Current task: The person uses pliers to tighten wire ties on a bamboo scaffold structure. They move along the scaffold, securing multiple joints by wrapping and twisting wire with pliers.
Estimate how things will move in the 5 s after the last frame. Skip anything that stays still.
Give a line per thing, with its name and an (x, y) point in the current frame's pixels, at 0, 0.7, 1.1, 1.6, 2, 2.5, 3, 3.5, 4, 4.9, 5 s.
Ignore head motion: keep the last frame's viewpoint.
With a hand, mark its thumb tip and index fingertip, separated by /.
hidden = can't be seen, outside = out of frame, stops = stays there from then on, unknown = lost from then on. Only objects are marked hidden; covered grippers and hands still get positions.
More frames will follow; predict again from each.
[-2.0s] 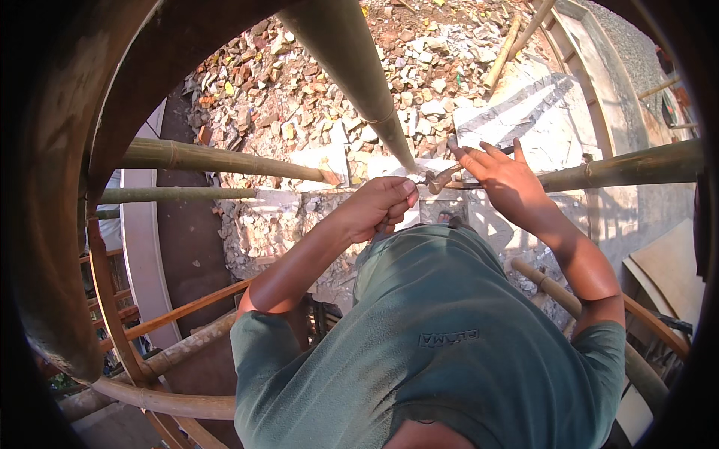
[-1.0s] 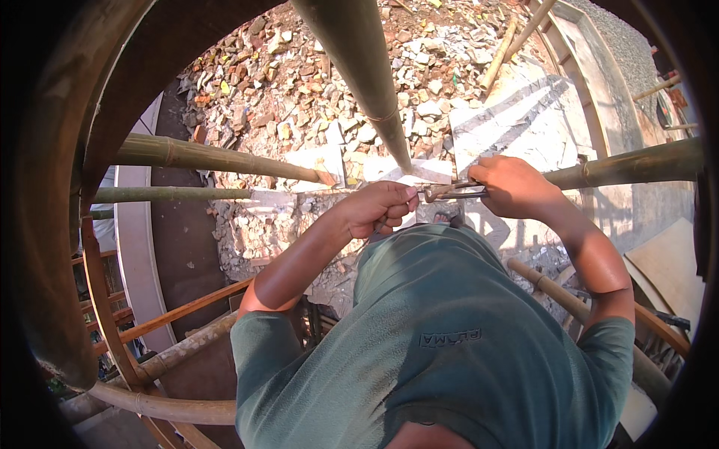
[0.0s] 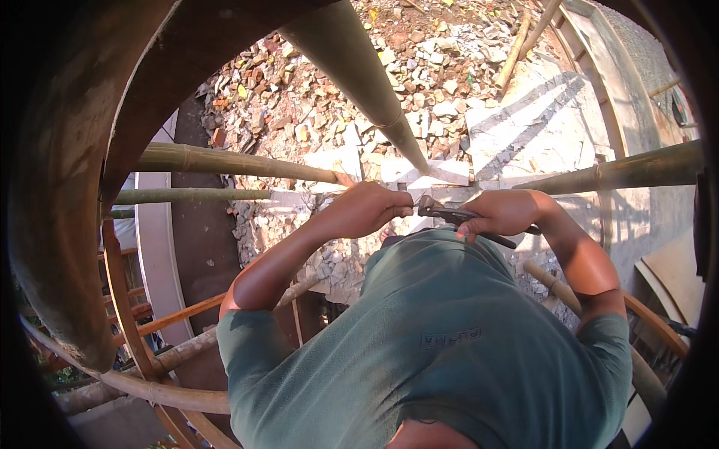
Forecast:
black-handled pincer pliers: (461, 217) (455, 205) (477, 259) (479, 186) (552, 197) (644, 355) (638, 391) (646, 380) (491, 361) (511, 317) (511, 317)
dark tie wire: (415, 207) (416, 202) (432, 240) (346, 195) (385, 166) (386, 168) (374, 168) (372, 173) (383, 159) (412, 170) (422, 178)
left hand: (405, 211)/(403, 212) (414, 206)/(402, 223) (407, 244)/(409, 241) (342, 166)/(347, 175) (340, 147)/(351, 136) (356, 151)/(351, 151) (355, 149)/(354, 145) (359, 144)/(361, 141) (360, 140)/(361, 136) (384, 182)/(376, 178) (383, 193)/(372, 188)
right hand: (462, 229)/(459, 228) (457, 219)/(474, 207) (479, 251)/(499, 287) (479, 200)/(473, 190) (607, 206)/(564, 232) (644, 361)/(623, 369) (621, 404)/(613, 381) (631, 384)/(624, 352) (512, 348)/(503, 339) (455, 163)/(478, 171) (459, 172)/(489, 181)

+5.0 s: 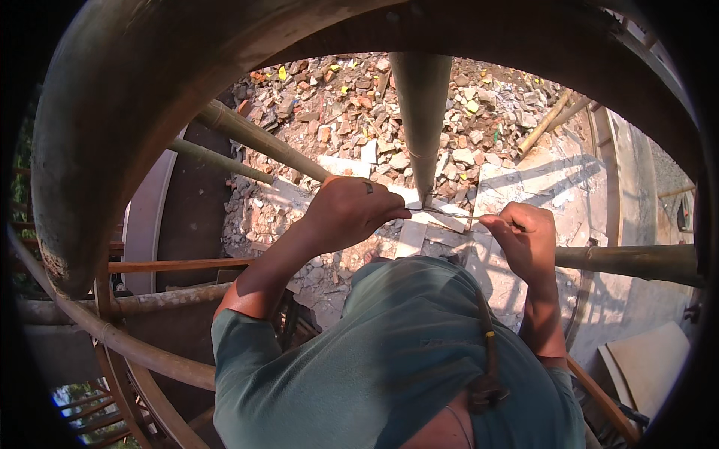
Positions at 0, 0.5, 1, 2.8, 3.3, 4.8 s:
dark tie wire: (444, 213) (448, 231) (522, 231) hidden hidden outside
left hand: (405, 215)/(397, 207) (408, 226)/(403, 218) (378, 202)/(349, 197) (306, 62)/(317, 63) (363, 47)/(372, 41) (368, 43)/(370, 71)
right hand: (479, 218)/(499, 233) (492, 247)/(507, 258) (612, 279)/(623, 282) unknown

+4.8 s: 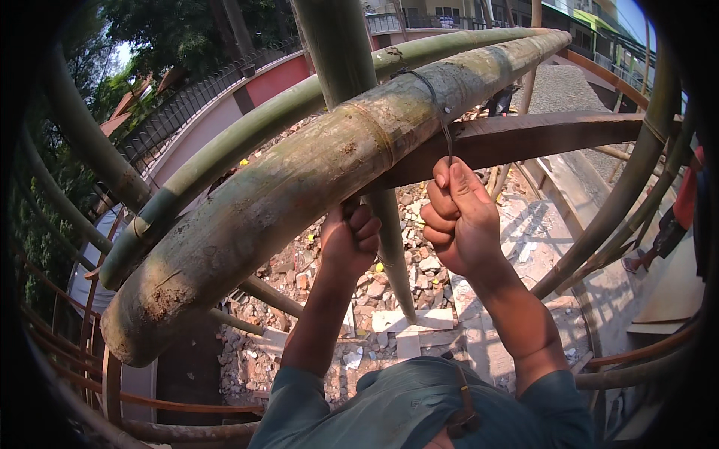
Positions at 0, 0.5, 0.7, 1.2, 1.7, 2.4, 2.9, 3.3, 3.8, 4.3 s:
dark tie wire: (437, 107) (443, 117) (435, 118) (437, 109) (434, 112) (434, 107) (438, 105) (439, 107) (426, 122) (435, 111)
left hand: (339, 190)/(346, 209) (367, 204)/(379, 221) (372, 203)/(404, 222) (378, 198)/(414, 192) (376, 189)/(412, 192) (391, 202)/(413, 185) (424, 200)/(428, 196) (404, 189)/(412, 196) (386, 204)/(397, 214) (428, 173)/(465, 173)
right hand: (459, 157)/(444, 179) (436, 176)/(421, 182) (427, 183)/(417, 186) (425, 192)/(431, 200) (428, 188)/(435, 193) (433, 211)/(439, 205) (411, 213)/(428, 217) (426, 177)/(434, 201) (415, 183)/(422, 180) (382, 205)/(382, 200)

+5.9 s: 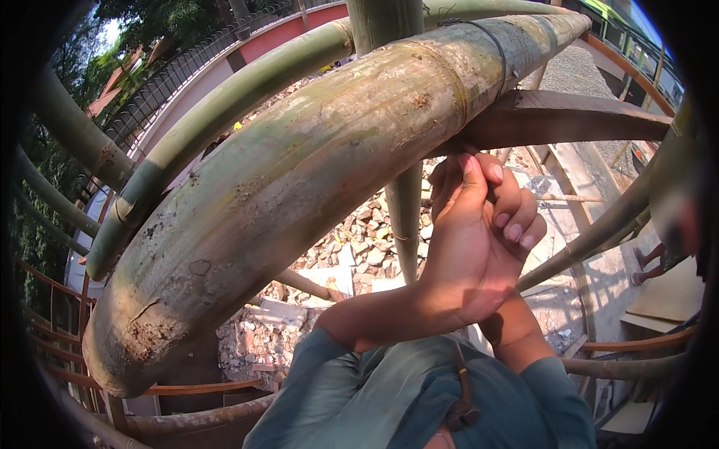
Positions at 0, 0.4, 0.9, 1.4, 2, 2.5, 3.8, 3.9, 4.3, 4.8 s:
black-handled pincer pliers: (464, 384) (464, 384) (464, 384) (464, 384) (464, 384) (503, 353) (604, 261) (560, 265) (499, 290) (486, 278)
dark tie wire: (503, 70) (503, 63) (500, 35) (501, 44) (480, 65) (446, 76) (423, 81) (415, 82) (351, 99) (409, 77)
left hand: (461, 160)/(493, 180) (477, 187)/(543, 230) (486, 176)/(462, 133) (463, 157)/(464, 148) (439, 164)/(454, 199) (414, 207)/(401, 165) (448, 194)/(425, 166) (416, 204)/(418, 171) (394, 190)/(384, 180) (421, 182)/(413, 158)
right hand: (465, 153)/(461, 141) (467, 190)/(455, 194) (508, 151)/(496, 132) (503, 134)/(496, 117) (452, 169)/(457, 150) (487, 365)/(454, 355) (642, 243)/(633, 232) (585, 243)/(568, 240) (497, 272)/(492, 276) (482, 296)/(471, 271)

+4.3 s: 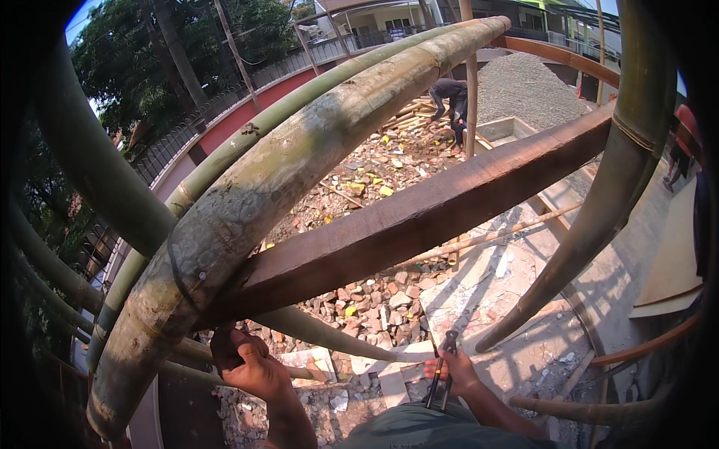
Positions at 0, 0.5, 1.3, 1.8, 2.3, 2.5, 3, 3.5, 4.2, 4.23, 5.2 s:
black-handled pincer pliers: (443, 370) (410, 371) (312, 331) (315, 329) (311, 344) (324, 360) (316, 367) (295, 371) (300, 387) (303, 388) (321, 358)
dark tie wire: (180, 281) (208, 253) (237, 236) (248, 230) (244, 231) (244, 231) (231, 246) (198, 258) (200, 255) (203, 256) (224, 235)
left hand: (239, 336)/(237, 325) (244, 336)/(247, 309) (249, 339)/(280, 319) (290, 345)/(290, 316) (281, 301)/(311, 324) (273, 300)/(302, 327) (283, 324)/(296, 353) (260, 327)/(267, 356) (273, 340)/(274, 358) (273, 343)/(275, 359) (287, 320)/(300, 349)
right hand: (442, 350)/(440, 354) (411, 386)/(399, 362) (332, 357)/(317, 326) (332, 351)/(321, 329) (332, 368)/(326, 352) (350, 378)/(365, 348) (342, 397)/(352, 375) (323, 398)/(339, 371) (327, 417)/(349, 399) (327, 417)/(348, 399) (355, 377)/(374, 344)

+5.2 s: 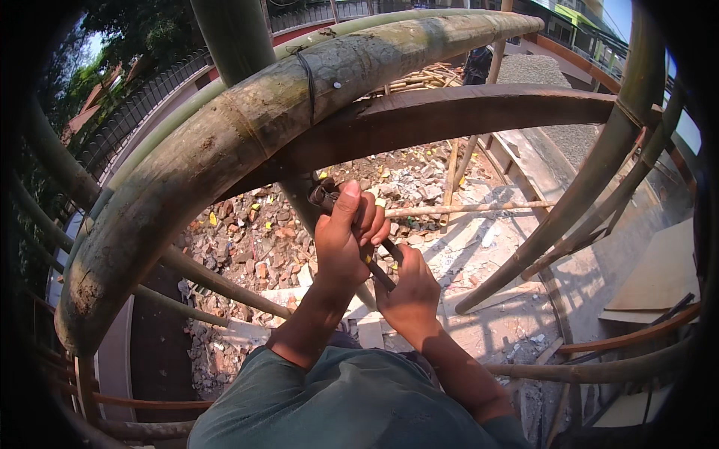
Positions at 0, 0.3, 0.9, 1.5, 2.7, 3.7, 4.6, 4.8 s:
black-handled pincer pliers: (362, 241) (363, 251) (378, 231) (374, 211) (347, 240) (357, 233) (370, 223) (361, 227)
dark tie wire: (311, 90) (330, 76) (339, 73) (253, 126) (319, 87) (320, 87) (308, 82) (312, 84)
left hand: (349, 183)/(353, 219) (322, 183)/(383, 171) (356, 184)/(374, 189) (337, 173)/(370, 186) (334, 175)/(335, 203) (340, 180)/(343, 221) (330, 181)/(356, 197) (338, 177)/(352, 201)
right hand: (378, 279)/(405, 243) (386, 328)/(376, 316) (380, 295)/(381, 269) (394, 270)/(397, 254) (384, 259)/(348, 289) (395, 270)/(380, 270) (415, 262)/(401, 260) (404, 258)/(388, 263)

